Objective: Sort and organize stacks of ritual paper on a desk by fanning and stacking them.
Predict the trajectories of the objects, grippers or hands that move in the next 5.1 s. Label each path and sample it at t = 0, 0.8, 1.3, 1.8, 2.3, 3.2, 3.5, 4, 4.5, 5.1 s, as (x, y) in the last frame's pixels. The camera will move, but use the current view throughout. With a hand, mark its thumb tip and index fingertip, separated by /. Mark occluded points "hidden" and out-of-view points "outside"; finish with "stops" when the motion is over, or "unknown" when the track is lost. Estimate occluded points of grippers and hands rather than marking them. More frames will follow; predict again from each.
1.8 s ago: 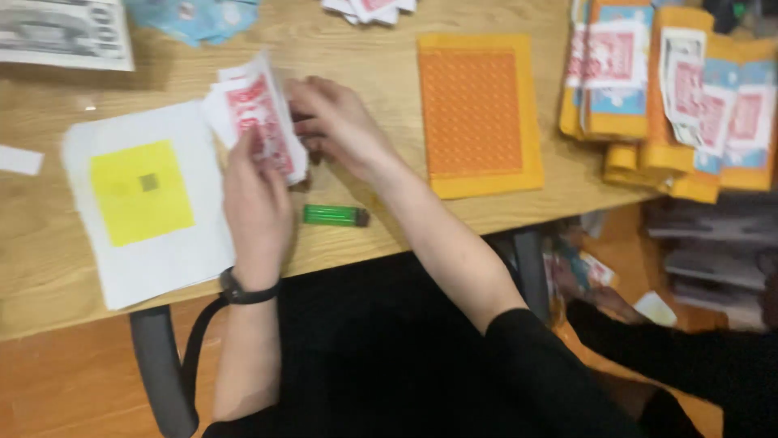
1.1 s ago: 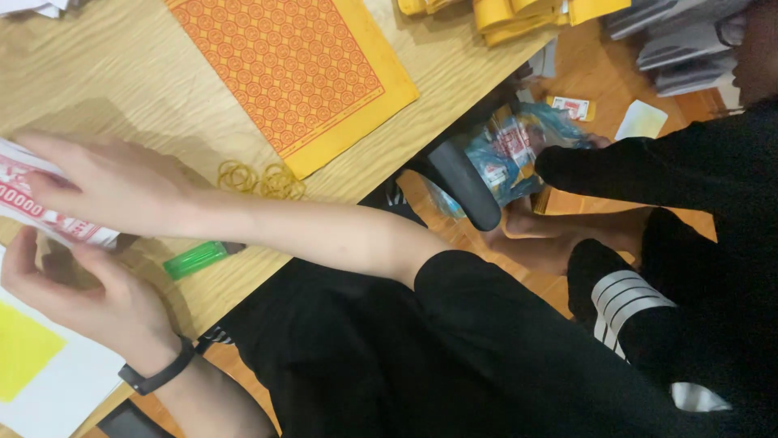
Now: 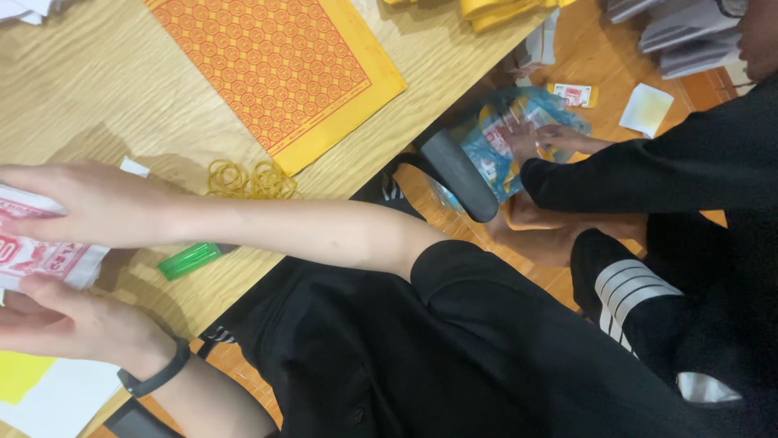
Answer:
stack of red-and-white ritual notes: (34, 241) outside (23, 206) (18, 239) (44, 219) outside outside outside outside (33, 315)
green lighter: (194, 258) (194, 258) (194, 258) (194, 258) (194, 258) (194, 258) (194, 258) (194, 258) (191, 262) (102, 194)
left hand: (23, 280)/outside (20, 285)/(52, 273) outside outside outside outside outside outside outside outside
right hand: (4, 227)/outside (32, 227)/(18, 194) (50, 212)/(46, 196) (71, 224)/(64, 215) (82, 178)/(63, 186) outside (24, 212)/outside outside (180, 298)/(159, 259) (77, 246)/(79, 238)

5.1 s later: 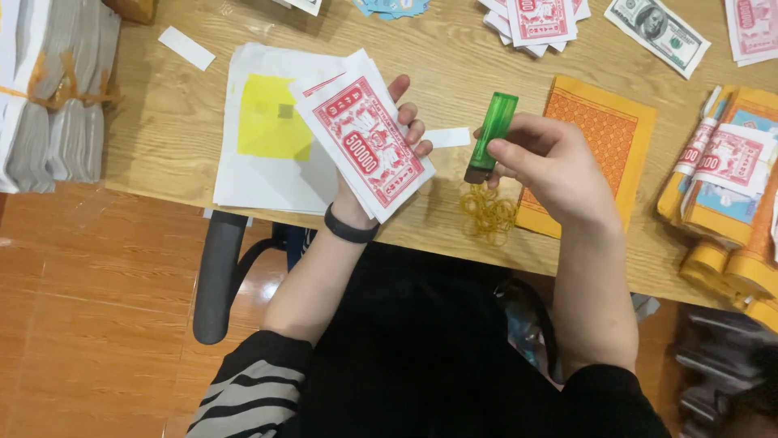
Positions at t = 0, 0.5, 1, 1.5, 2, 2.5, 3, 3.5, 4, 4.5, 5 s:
stack of red-and-white ritual notes: (365, 136) (371, 146) (380, 158) (402, 157) (398, 165) (383, 165) (394, 170) (408, 168) (406, 165) (400, 169) (398, 165)
green lighter: (491, 136) (487, 134) (476, 158) (420, 202) (414, 160) (431, 209) (429, 170) (431, 176) (412, 184) (445, 179) (422, 167)
left hand: (351, 104)/(407, 82) (340, 103)/(410, 82) (357, 117)/(418, 104) (395, 114)/(461, 107) (368, 122)/(442, 101) (360, 125)/(431, 114) (355, 123)/(440, 103) (359, 135)/(437, 99) (356, 165)/(420, 127) (344, 116)/(437, 101) (351, 127)/(432, 105)
right hand: (489, 148)/(482, 144) (463, 159)/(466, 119) (484, 140)/(455, 169) (431, 195)/(414, 186) (408, 186)/(417, 159) (430, 203)/(416, 193) (424, 192)/(424, 166) (424, 196)/(428, 169) (428, 195)/(417, 182) (445, 196)/(436, 170) (411, 190)/(415, 164)

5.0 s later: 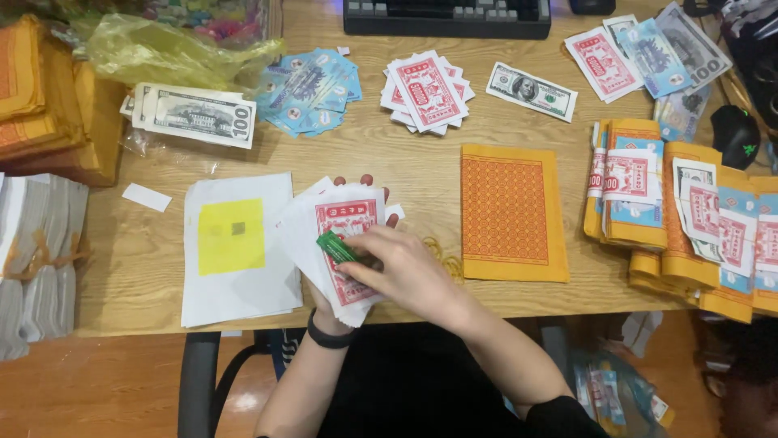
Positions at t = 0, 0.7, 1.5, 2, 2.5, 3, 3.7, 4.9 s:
stack of red-and-white ritual notes: (339, 247) (336, 248) (341, 257) (329, 232) (250, 196) (382, 178) (391, 207) (386, 207)
green lighter: (339, 251) (337, 247) (332, 276) (331, 240) (363, 229) (368, 254) hidden hidden
left hand: (289, 227)/(357, 190) (282, 234)/(344, 196) (286, 243)/(337, 203) (273, 241)/(328, 205) (242, 218)/(219, 203) (354, 201)/(349, 185) (375, 222)/(373, 221) (374, 219)/(372, 217)
right hand: (344, 269)/(343, 246) (339, 268)/(339, 240) (348, 274)/(340, 265) (326, 256)/(329, 227) (364, 247)/(363, 221) (401, 201)/(402, 178) (387, 186)/(391, 147) (394, 161)/(383, 153)

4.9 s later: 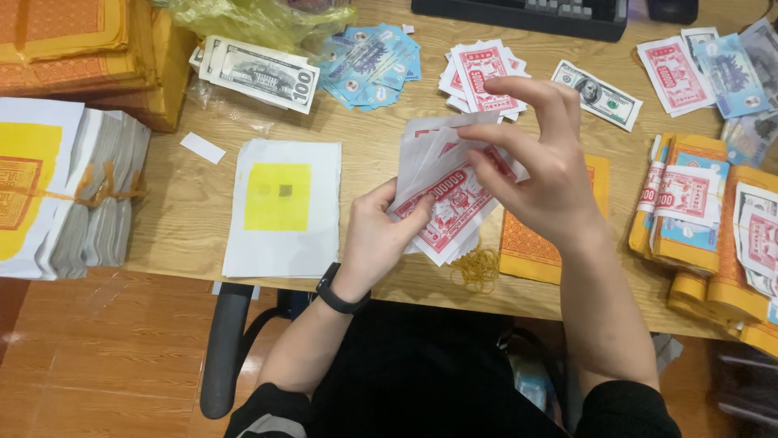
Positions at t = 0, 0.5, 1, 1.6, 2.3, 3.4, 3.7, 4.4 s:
stack of red-and-white ritual notes: (450, 189) (453, 187) (453, 181) (443, 179) (407, 203) stops
batch of red-and-white ritual notes: hidden hidden hidden hidden hidden (392, 183) (428, 178) (397, 150)
left hand: (430, 200)/(427, 198) (431, 199)/(428, 200) (430, 193)/(428, 192) (425, 193)/(426, 191) (393, 210)/(387, 179) (362, 172)/(359, 164) (394, 181)/(396, 171) (373, 165)/(370, 149)
right hand: (471, 142)/(463, 132) (468, 142)/(462, 122) (459, 142)/(461, 133) (454, 151)/(456, 120) (437, 183)/(428, 157) (437, 241)/(434, 216) (439, 189)/(452, 149) (433, 176)/(436, 161)

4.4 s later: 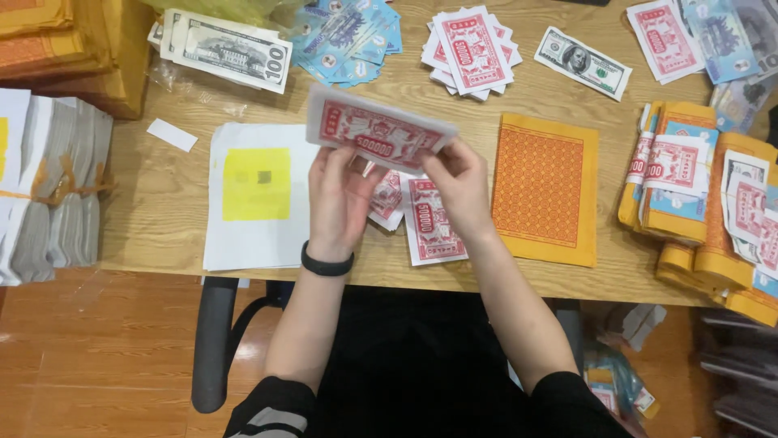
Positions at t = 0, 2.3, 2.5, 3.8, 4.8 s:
stack of red-and-white ritual notes: (387, 197) (387, 197) (387, 197) (399, 171) (397, 151)
batch of red-and-white ritual notes: (379, 131) (474, 60) stops
thin batch of red-and-white ritual notes: (436, 220) (436, 220) (436, 220) (445, 177) (416, 152)
left hand: (353, 148)/(350, 131) (194, 237)/(156, 196) (200, 246)/(152, 201) (396, 176)/(368, 151) (386, 133)/(404, 153)

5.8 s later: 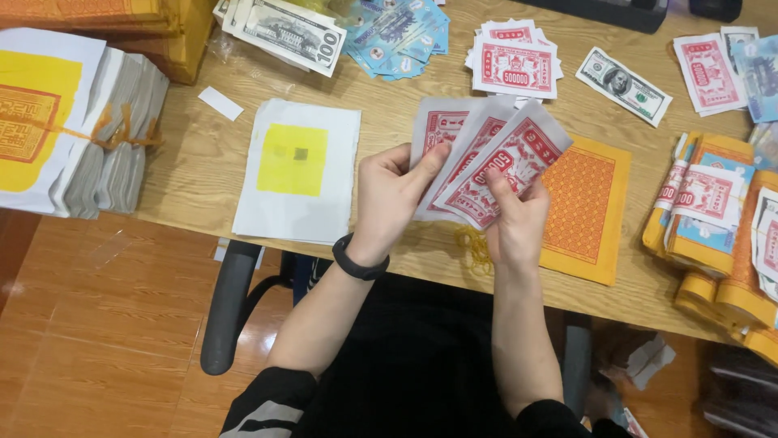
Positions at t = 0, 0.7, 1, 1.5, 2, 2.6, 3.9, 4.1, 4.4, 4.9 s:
stack of red-and-white ritual notes: (484, 162) (487, 165) (482, 171) (483, 178) (478, 177) (475, 180) (477, 183) (477, 189) stops
thin batch of red-and-white ritual notes: (506, 167) (508, 171) (507, 175) (505, 183) (499, 181) (497, 184) (501, 179) (501, 183) stops
left hand: (445, 148)/(438, 176) (437, 152)/(446, 130) (448, 154)/(446, 134) (443, 157)/(446, 147) (441, 165)/(449, 146) (443, 169)/(445, 154) (451, 173)/(445, 163) (458, 184)/(457, 169) (468, 199)/(461, 168) (473, 205)/(463, 165)
right hand: (489, 168)/(504, 151) (493, 172)/(504, 156) (487, 177)/(495, 159) (489, 178)/(497, 156) (488, 182)/(493, 161) (483, 182)/(485, 161) (484, 179)/(497, 162) stops

